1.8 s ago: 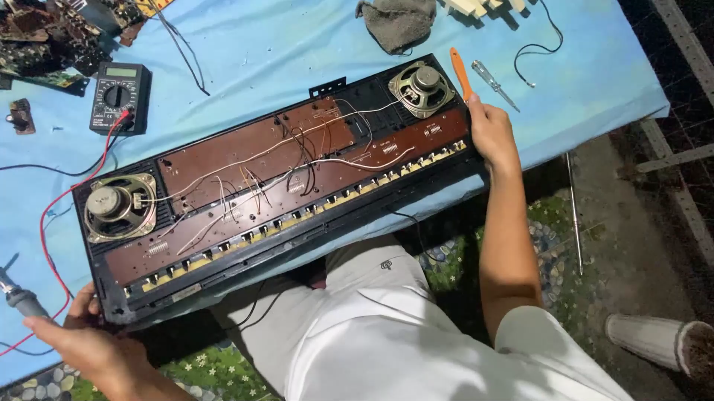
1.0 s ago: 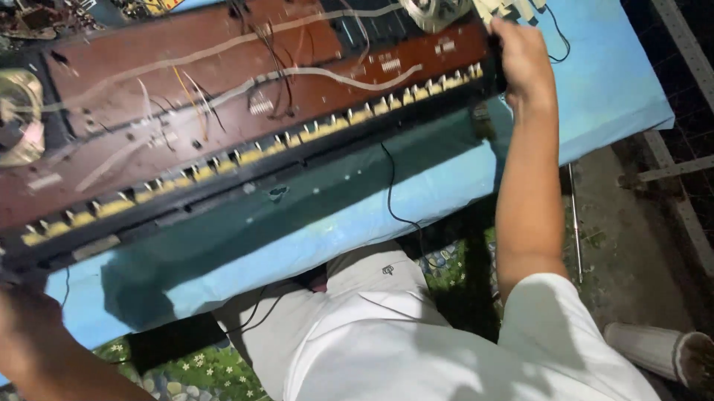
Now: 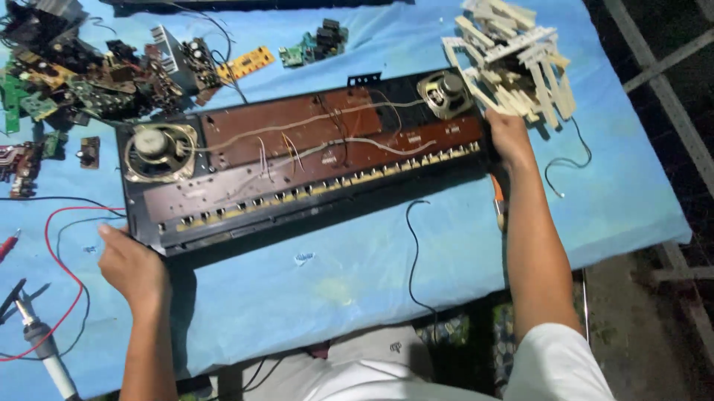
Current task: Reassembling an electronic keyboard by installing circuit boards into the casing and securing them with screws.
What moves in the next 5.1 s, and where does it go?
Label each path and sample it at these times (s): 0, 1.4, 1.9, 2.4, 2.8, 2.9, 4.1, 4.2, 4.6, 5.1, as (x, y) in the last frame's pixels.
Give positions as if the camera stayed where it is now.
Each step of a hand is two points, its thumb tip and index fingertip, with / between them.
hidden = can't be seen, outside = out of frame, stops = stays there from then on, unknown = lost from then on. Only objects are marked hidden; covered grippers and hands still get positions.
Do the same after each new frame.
keyboard top panel with two speakers: (310, 158) (298, 169) (308, 172) (293, 163) (285, 155) (285, 155) (285, 155) (285, 155) (285, 155) (301, 149)
black keyboard bottom casing: (257, 4) outside outside outside (340, 106) (338, 128) (308, 297) (310, 297) (309, 295) (316, 295)
large brown main circuit board: hidden outside outside outside (310, 39) (310, 70) (270, 255) (271, 255) (273, 256) (279, 258)
bunch of thin red and white wires: hidden outside outside outside (479, 36) (474, 56) (382, 190) (384, 191) (386, 198) (390, 199)
left hand: (103, 231)/(142, 249) (102, 241)/(149, 240) (112, 241)/(147, 245) (109, 233)/(146, 251) (71, 304)/(99, 291) (68, 319)/(100, 302) outside outside outside outside
right hand: (488, 108)/(495, 129) outside outside outside (475, 167)/(483, 168) (475, 195)/(482, 198) (432, 305)/(429, 342) (432, 309)/(418, 344) (481, 319)/(468, 329) (476, 133)/(489, 161)

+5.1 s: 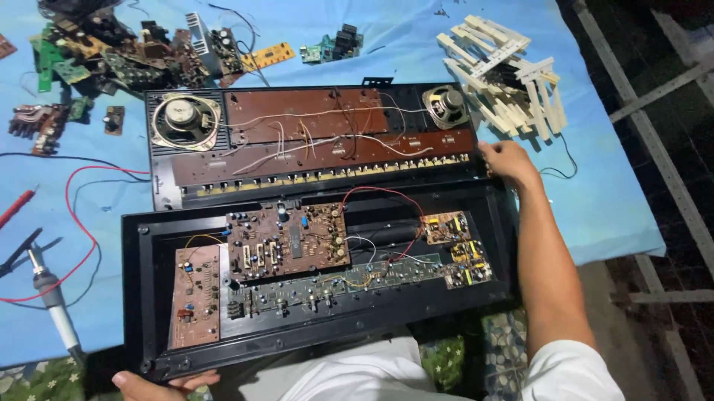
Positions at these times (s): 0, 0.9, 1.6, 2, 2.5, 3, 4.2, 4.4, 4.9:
keyboard top panel with two speakers: (316, 143) (320, 137) (322, 129) (321, 120) (324, 121) (324, 123) (311, 28) (317, 4) (327, 2)
black keyboard bottom casing: (321, 278) (323, 275) (329, 273) (331, 270) (342, 265) stops
left hand: (122, 372)/(160, 369) (115, 368)/(171, 362) (126, 368)/(163, 367) (89, 379)/(118, 370) (56, 206)/(86, 206) (120, 108)/(135, 147) outside outside outside
right hand: (479, 141)/(489, 167) (481, 127)/(491, 141) (485, 102)/(484, 123) (486, 102)/(484, 125) (483, 103)/(492, 120) (479, 110)/(485, 128) (495, 37)/(494, 41) (496, 18)/(497, 18) (468, 31)/(476, 38)

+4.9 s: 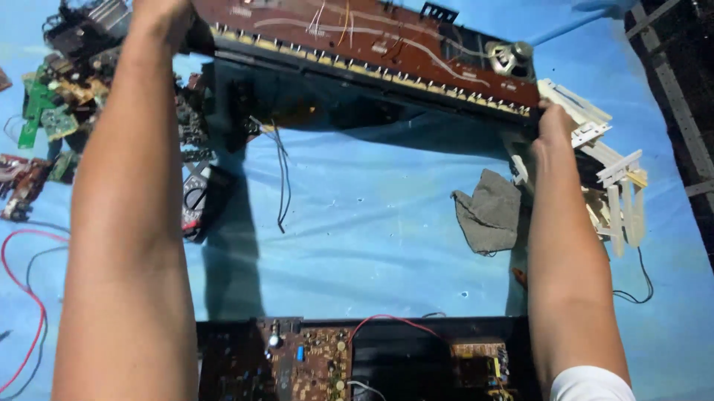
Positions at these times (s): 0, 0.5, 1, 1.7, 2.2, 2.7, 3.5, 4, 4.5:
keyboard top panel with two speakers: (368, 47) (359, 68) (357, 38) (349, 36) (349, 36) (349, 36) (349, 36) hidden hidden
black keyboard bottom casing: (357, 368) (357, 368) (357, 368) (357, 368) (333, 381) (344, 365) (314, 359) (291, 386) (311, 399)
large brown main circuit board: (301, 365) (301, 365) (301, 365) (301, 365) (301, 365) (294, 343) (271, 345) (266, 359) (264, 359)
bunch of thin red and white wires: (396, 321) (396, 321) (396, 321) (396, 321) (396, 321) (423, 310) (418, 301) (422, 320) (428, 324)
left hand: outside outside/(191, 28) outside/(185, 10) unknown
right hand: (530, 100)/(537, 106) (537, 122)/(528, 109) (510, 89)/(513, 91) (485, 87)/(503, 77) (574, 349)/(561, 321) (562, 363)/(562, 350) (551, 346)/(549, 325) (561, 387)/(561, 360) outside

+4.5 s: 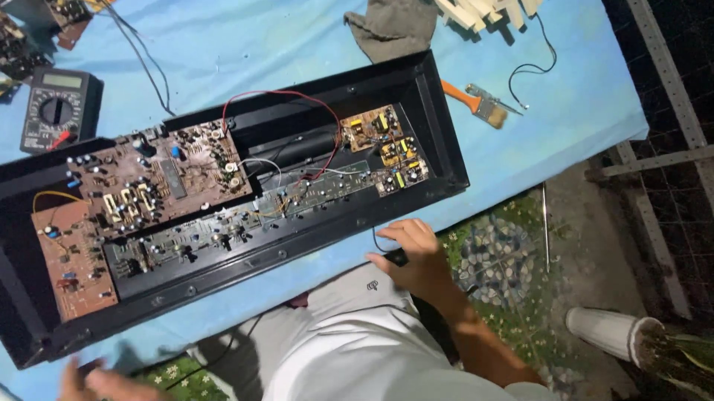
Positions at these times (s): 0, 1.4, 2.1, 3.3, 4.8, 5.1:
black keyboard bottom casing: (229, 206) (234, 217) (233, 216) (222, 206) (225, 227) (227, 212)
large brown main circuit board: (162, 178) (162, 178) (162, 178) (146, 202) (95, 285) (95, 285)
long black cable: (379, 245) (547, 251) (496, 80) (484, 172) stops
bunch of thin red and white wires: (301, 102) (301, 102) (301, 102) (282, 107) (276, 101) (276, 101)
left hand: (102, 365)/(94, 349) (298, 268)/(293, 275) (292, 271)/(290, 267) (207, 299)/(217, 302) outside outside
right hand: (365, 253)/(379, 232) (619, 267)/(613, 265) (516, 79)/(513, 78) (457, 110)/(447, 104) (478, 165)/(474, 154) (416, 172)/(414, 156)

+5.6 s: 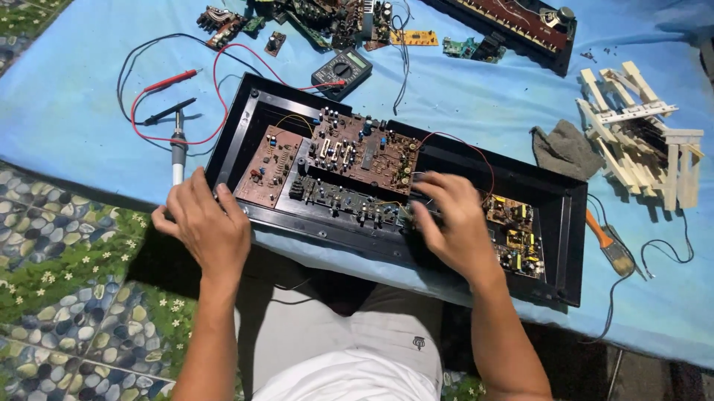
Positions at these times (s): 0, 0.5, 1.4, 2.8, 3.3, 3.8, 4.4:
left hand: (225, 187)/(203, 170) (241, 188)/(227, 171) (237, 193)/(225, 173) (237, 195)/(225, 173) (234, 193)/(224, 173) (235, 194)/(224, 173) (242, 197)/(230, 171)
right hand: (404, 198)/(404, 180) (306, 133)/(315, 129) (305, 135)/(314, 132) (310, 128)/(317, 118) (305, 112)/(304, 104) (303, 118)/(307, 113) (424, 183)/(432, 139)

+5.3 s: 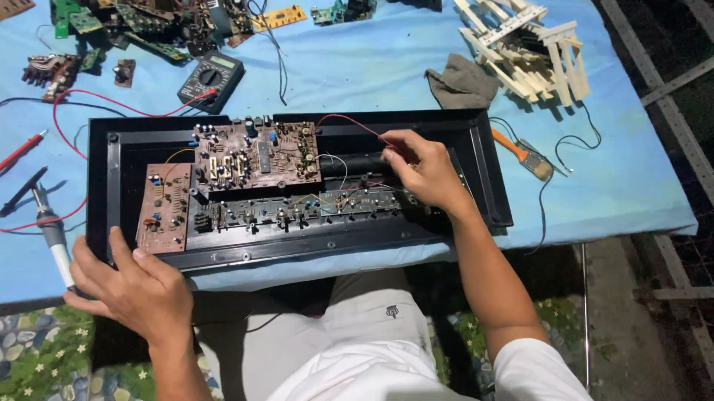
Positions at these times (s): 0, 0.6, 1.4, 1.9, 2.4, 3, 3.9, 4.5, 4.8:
large brown main circuit board: (257, 155) (257, 155) (257, 155) (257, 155) (266, 162) (308, 104) (438, 67) stops
bunch of thin red and white wires: (363, 128) (327, 146) (344, 49) (343, 76) (352, 71) stops
short thin black wire: hidden hidden hidden hidden (400, 104) (406, 106) (413, 108) (430, 38) (377, 78)
left hand: (132, 253)/(114, 232) (140, 254)/(109, 236) (306, 185)/(259, 146) (283, 193)/(248, 159) (284, 196)/(252, 162) (266, 202)/(238, 170) (265, 198)/(250, 176) (266, 200)/(254, 179) (265, 201)/(255, 181)
right hand: (382, 158)/(378, 141) (331, 166)/(326, 162) (394, 27)/(379, 36) (363, 68)/(379, 51) (295, 137)/(307, 123) (379, 71)/(373, 83) (430, 130)/(441, 122) (424, 37)/(421, 42) (372, 73)/(374, 76)

